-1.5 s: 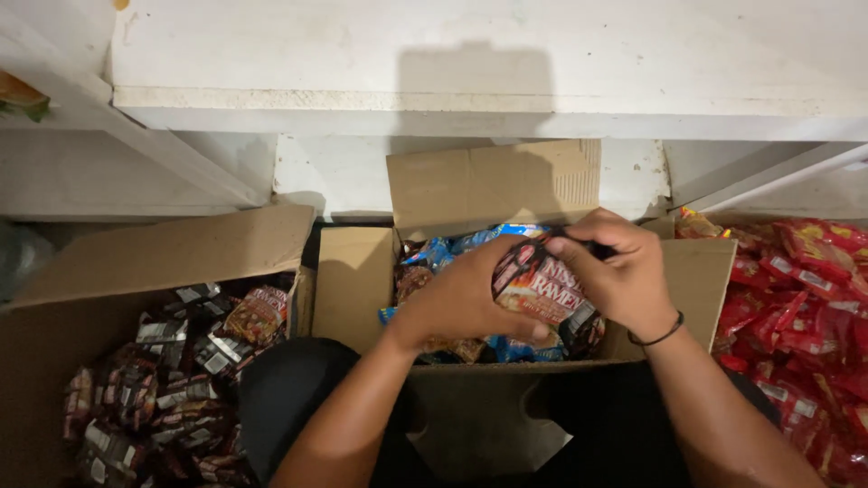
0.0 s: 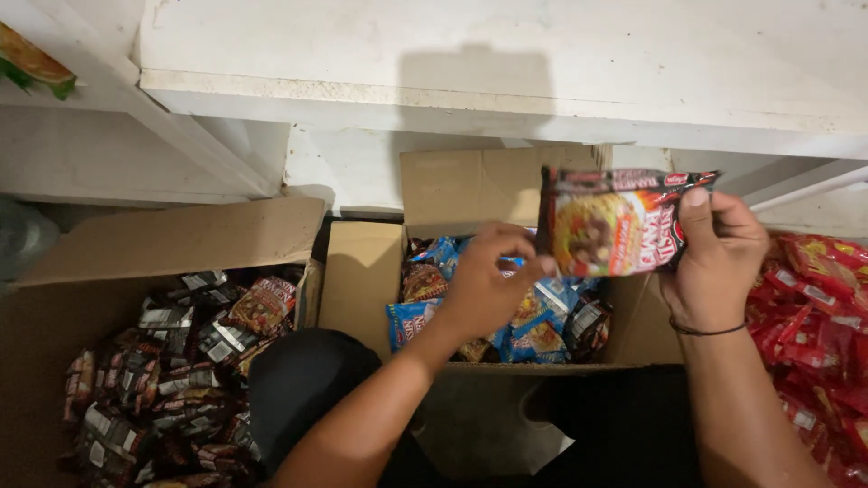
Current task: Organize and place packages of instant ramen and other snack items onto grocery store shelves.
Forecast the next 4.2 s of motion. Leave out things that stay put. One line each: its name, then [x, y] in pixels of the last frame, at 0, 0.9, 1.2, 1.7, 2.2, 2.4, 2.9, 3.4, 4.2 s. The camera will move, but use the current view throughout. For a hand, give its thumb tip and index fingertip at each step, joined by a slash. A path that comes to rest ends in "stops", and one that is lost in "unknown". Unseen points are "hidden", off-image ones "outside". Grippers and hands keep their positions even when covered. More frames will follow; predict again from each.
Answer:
black Nissin ramen packets bunch: [617, 224] [603, 271] [580, 303] [554, 234] [729, 112] outside outside outside outside
left hand: [556, 276]/[539, 273] [515, 229]/[505, 248] [571, 353]/[567, 241] [561, 282]/[544, 210] [527, 217]/[504, 132] [483, 184]/[460, 91] [482, 177]/[455, 97] [480, 175]/[452, 96] [476, 172]/[451, 91]
right hand: [695, 196]/[683, 202] [668, 221]/[664, 217] [605, 259]/[607, 255] [566, 279]/[573, 222] [694, 168]/[738, 120] [750, 17]/outside outside outside outside

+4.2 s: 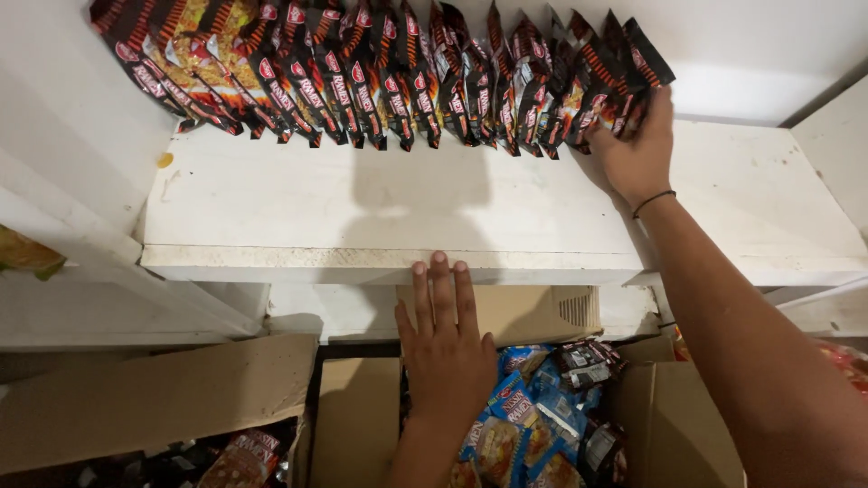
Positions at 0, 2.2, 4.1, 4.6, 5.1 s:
black Nissin ramen packets bunch: [627, 75] hidden [664, 135] stops
black and orange ramen packets bunch: [244, 461] [244, 461] [446, 372] [547, 404] [562, 386]
left hand: [485, 334]/[459, 264] outside [453, 417]/[421, 371] [520, 445]/[538, 405] [572, 448]/[560, 392]
right hand: [594, 129]/[639, 77] [539, 420]/[531, 391] unknown

